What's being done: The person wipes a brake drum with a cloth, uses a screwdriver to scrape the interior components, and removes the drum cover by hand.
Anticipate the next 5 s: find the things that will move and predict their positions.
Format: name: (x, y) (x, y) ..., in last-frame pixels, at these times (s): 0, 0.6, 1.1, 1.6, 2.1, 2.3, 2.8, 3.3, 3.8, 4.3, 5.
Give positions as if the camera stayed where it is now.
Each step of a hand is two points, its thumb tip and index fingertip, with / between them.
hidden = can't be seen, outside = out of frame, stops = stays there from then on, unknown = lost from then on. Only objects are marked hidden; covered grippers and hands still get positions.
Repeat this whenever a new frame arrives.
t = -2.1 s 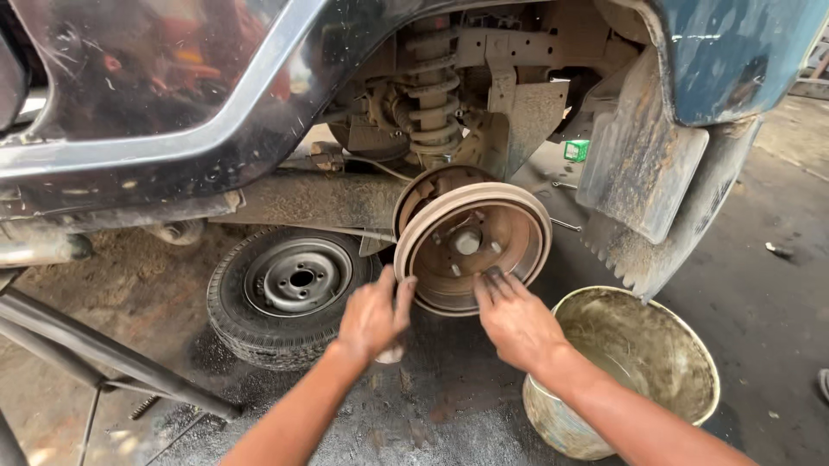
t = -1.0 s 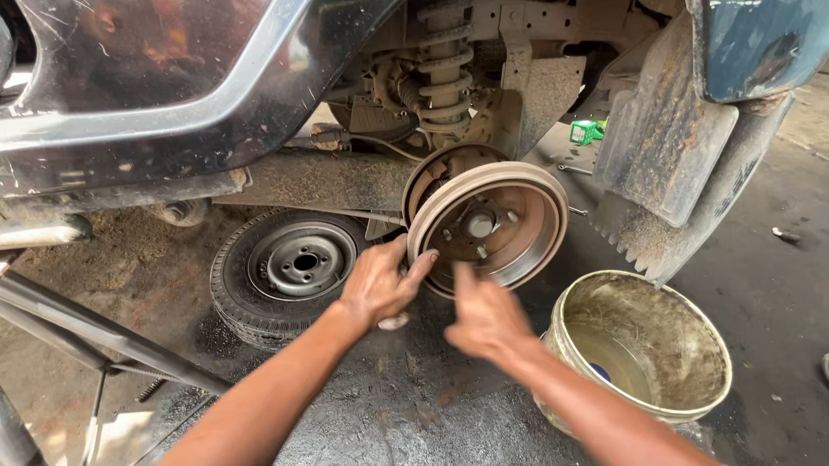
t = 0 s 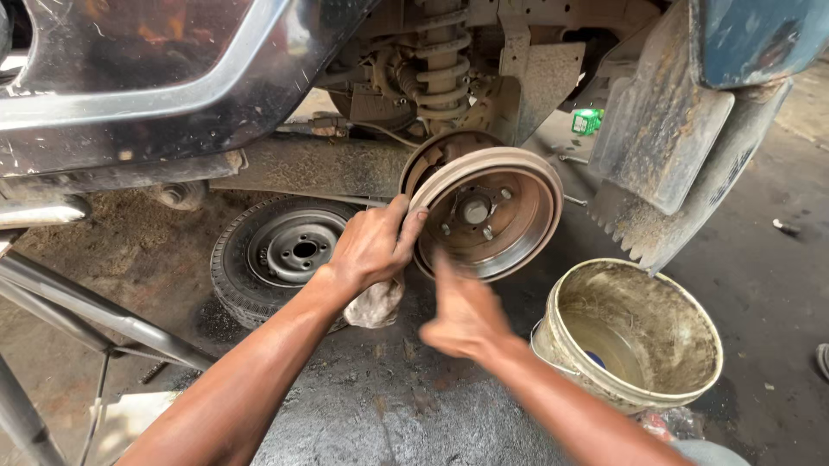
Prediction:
dirty white cloth: (376, 303) (374, 299) (381, 298) (387, 307) (389, 310) (395, 308) (398, 338) (399, 305) (403, 358) (399, 318) (391, 314)
small dark piece of sandpaper: hidden hidden hidden hidden hidden (489, 256) (492, 251) (497, 245) (498, 241) (500, 237) hidden
left hand: (423, 214)/(403, 217) (424, 215)/(403, 215) (425, 217)/(404, 218) (433, 218)/(407, 221) (432, 219)/(408, 222) (430, 220)/(405, 224) (436, 238)/(414, 226) (439, 213)/(412, 210) (441, 251)/(411, 251) (428, 220)/(404, 223) (431, 218)/(406, 220)
right hand: (458, 339)/(455, 254) (440, 330)/(451, 241) (473, 328)/(462, 246) (479, 322)/(477, 260) (455, 329)/(452, 252) (484, 326)/(467, 248) (445, 321)/(454, 231) (494, 294)/(474, 241) (458, 321)/(456, 273) (508, 285)/(481, 238) (451, 319)/(454, 277)

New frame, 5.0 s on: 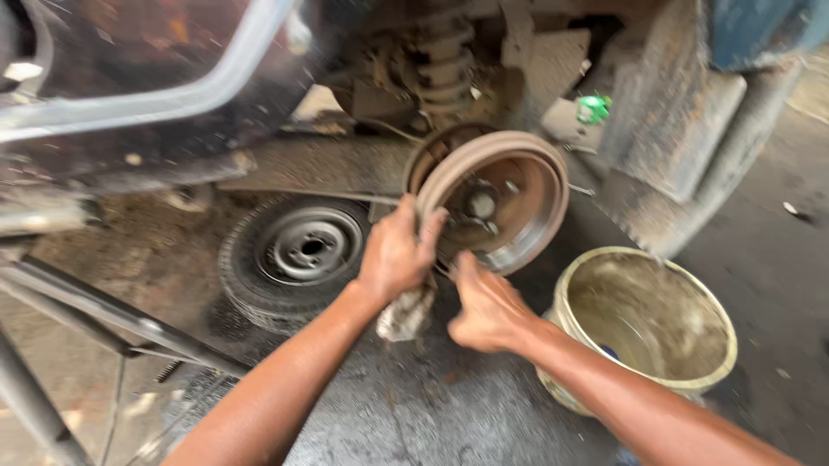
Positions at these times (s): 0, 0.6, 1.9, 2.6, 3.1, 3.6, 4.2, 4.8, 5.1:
dirty white cloth: (405, 313) (405, 314) (398, 309) (394, 302) (393, 276) (401, 283) (410, 294) (401, 311) (397, 328)
small dark piece of sandpaper: hidden hidden hidden (481, 256) (478, 252) (484, 255) (492, 258) (510, 239) hidden
left hand: (444, 216)/(419, 218) (442, 214)/(419, 216) (428, 218)/(411, 224) (445, 228)/(417, 225) (446, 211)/(429, 203) (443, 209)/(425, 202) (445, 228)/(436, 219) (436, 233)/(421, 229) (434, 240)/(419, 236)
right hand: (466, 317)/(468, 274) (456, 317)/(460, 273) (453, 324)/(442, 271) (497, 275)/(476, 258) (494, 275)/(487, 268) (446, 303)/(448, 258) (508, 318)/(470, 245) (500, 319)/(486, 262) (447, 308)/(454, 259)

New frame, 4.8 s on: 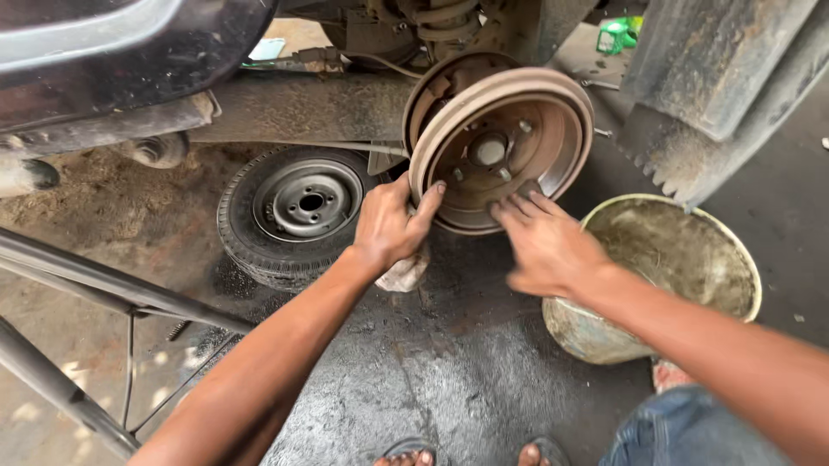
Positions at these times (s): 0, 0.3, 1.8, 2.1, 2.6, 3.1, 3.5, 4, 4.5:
dirty white cloth: (404, 271) (400, 288) (383, 267) (389, 263) (393, 278) (399, 300) (386, 255) (433, 251) (382, 270)
small dark piece of sandpaper: (525, 189) hidden hidden hidden hidden hidden hidden (501, 208) (484, 216)
left hand: (441, 184)/(425, 180) (438, 192)/(423, 187) (440, 177)/(417, 163) (439, 185)/(414, 182) (433, 194)/(419, 189) (446, 223)/(440, 216) (461, 174)/(420, 165) (445, 212)/(440, 191) (442, 259)/(455, 216)
right hand: (512, 277)/(496, 215) (455, 265)/(462, 213) (477, 275)/(463, 220) (497, 276)/(485, 220) (452, 262)/(440, 200) (488, 270)/(497, 228) (466, 246)/(470, 208) (532, 276)/(496, 200) (524, 275)/(495, 214)

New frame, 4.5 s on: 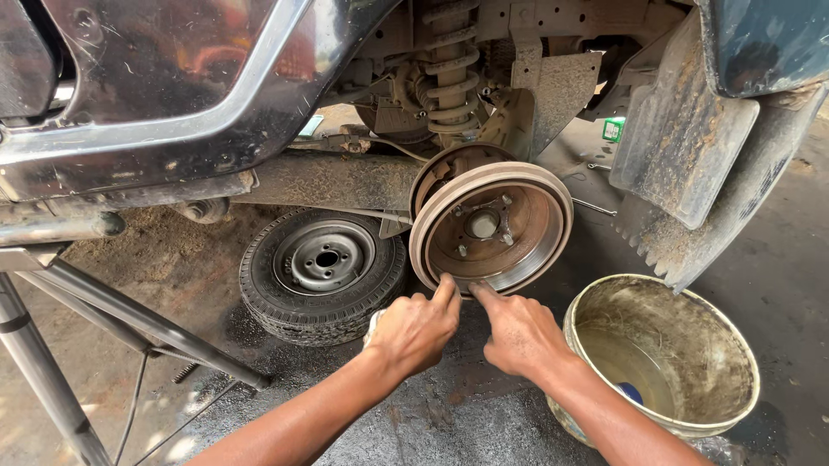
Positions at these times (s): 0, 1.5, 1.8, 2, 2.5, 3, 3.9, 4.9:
dirty white cloth: (374, 328) (396, 353) (392, 315) (409, 323) (405, 345) (405, 316) (418, 346) (390, 334)
small dark piece of sandpaper: (470, 285) hidden hidden (512, 267) hidden hidden hidden hidden
left hand: (430, 321)/(444, 282) (446, 287)/(431, 263) (445, 248)/(422, 230) (434, 249)/(419, 230) (446, 272)/(428, 252) (438, 240)/(415, 242) (434, 275)/(431, 265) (428, 252)/(425, 240)
right hand: (504, 342)/(481, 284) (457, 292)/(446, 271) (468, 305)/(457, 274) (511, 301)/(484, 272) (494, 304)/(473, 277) (467, 297)/(453, 269) (484, 328)/(475, 286) (458, 327)/(460, 283)

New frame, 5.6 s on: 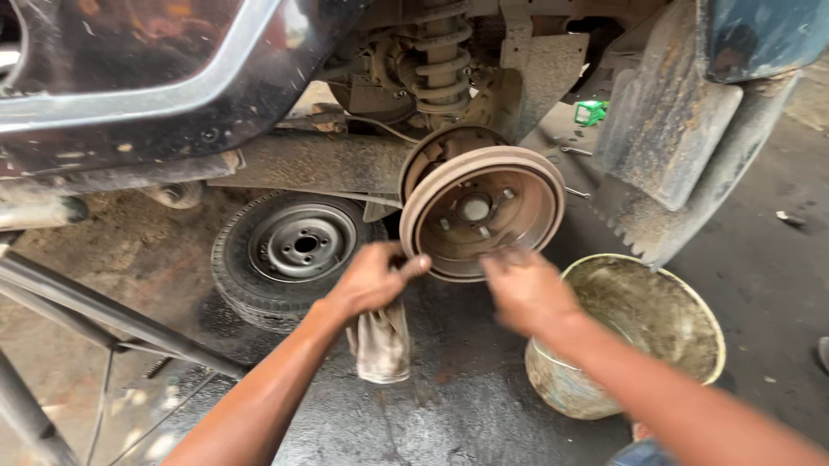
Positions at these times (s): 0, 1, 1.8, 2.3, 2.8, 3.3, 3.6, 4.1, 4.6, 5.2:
rusty brake drum: (483, 214) (490, 213) (494, 208) (493, 208) (487, 206) (493, 212) (496, 202) (479, 212) (485, 212) (492, 206)
dirty white cloth: (381, 343) (401, 264) (398, 287) (367, 302) (390, 328) (392, 306) (403, 330) (397, 317) (393, 299) (382, 289)
small dark piece of sandpaper: (500, 254) (502, 252) hidden hidden (506, 242) (439, 263) (448, 260) (509, 237) hidden hidden
left hand: (428, 257)/(413, 251) (440, 204)/(419, 205) (442, 215)/(414, 211) (438, 228)/(407, 223) (427, 250)/(413, 243) (434, 213)/(412, 207) (438, 243)/(425, 228) (423, 248)/(401, 251) (424, 229)/(404, 222) (442, 220)/(423, 213)
right hand: (502, 300)/(479, 252) (487, 301)/(480, 245) (472, 315)/(467, 255) (467, 315)/(464, 262) (501, 294)/(478, 247) (437, 294)/(437, 247) (450, 287)/(445, 247) (500, 296)/(480, 245) (452, 309)/(447, 258) (434, 283)/(435, 235)

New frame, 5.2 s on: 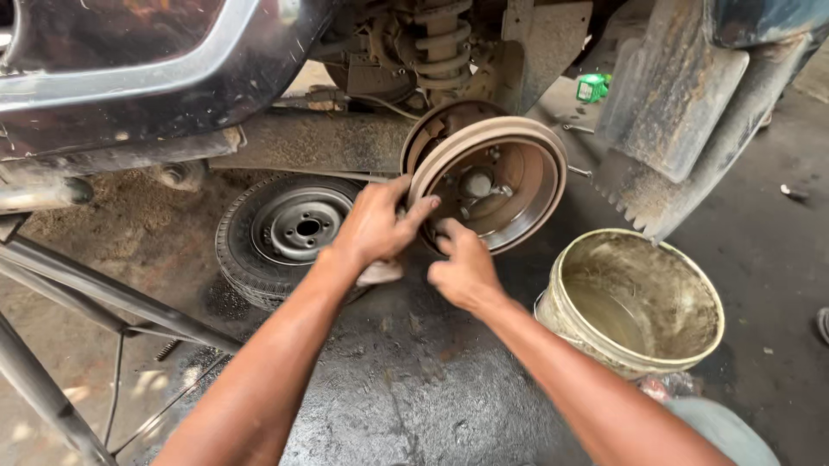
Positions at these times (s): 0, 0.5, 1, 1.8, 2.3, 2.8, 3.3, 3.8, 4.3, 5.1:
dirty white cloth: (380, 272) (351, 298) (379, 325) (374, 300) (382, 310) (385, 310) (386, 321) stops
left hand: (438, 201)/(419, 195) (415, 218)/(394, 213) (429, 245)/(409, 243) (422, 201)/(408, 199) (410, 214)/(403, 219) (413, 214)/(404, 220) (414, 211)/(407, 218) (417, 219)/(412, 216) stops
right hand: (431, 264)/(431, 218) (470, 306)/(471, 260) (480, 292)/(481, 255) (435, 284)/(446, 237) (481, 283)/(484, 251) (495, 250)/(486, 228) (463, 286)/(469, 252) (457, 295)/(458, 251) (439, 266)/(442, 233) (446, 274)/(442, 238)

